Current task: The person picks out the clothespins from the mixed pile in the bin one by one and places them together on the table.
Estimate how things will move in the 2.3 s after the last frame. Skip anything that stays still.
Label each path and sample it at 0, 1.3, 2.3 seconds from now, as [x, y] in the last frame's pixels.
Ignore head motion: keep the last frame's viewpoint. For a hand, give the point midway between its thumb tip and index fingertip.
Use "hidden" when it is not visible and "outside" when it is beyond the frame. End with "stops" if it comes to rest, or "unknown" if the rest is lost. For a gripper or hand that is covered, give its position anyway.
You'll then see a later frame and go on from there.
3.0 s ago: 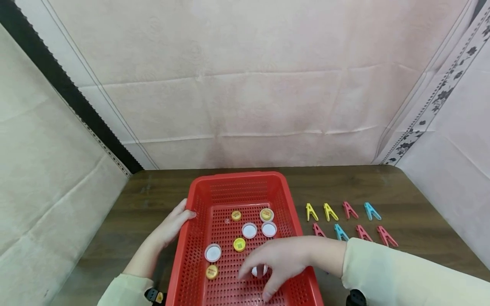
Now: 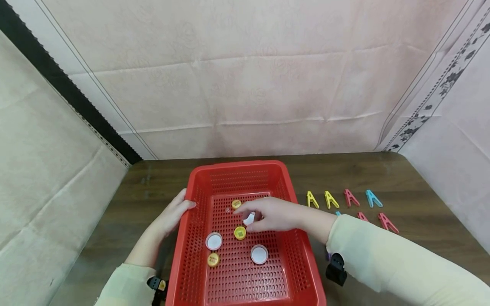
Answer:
right hand: [238, 223] [247, 215] unknown

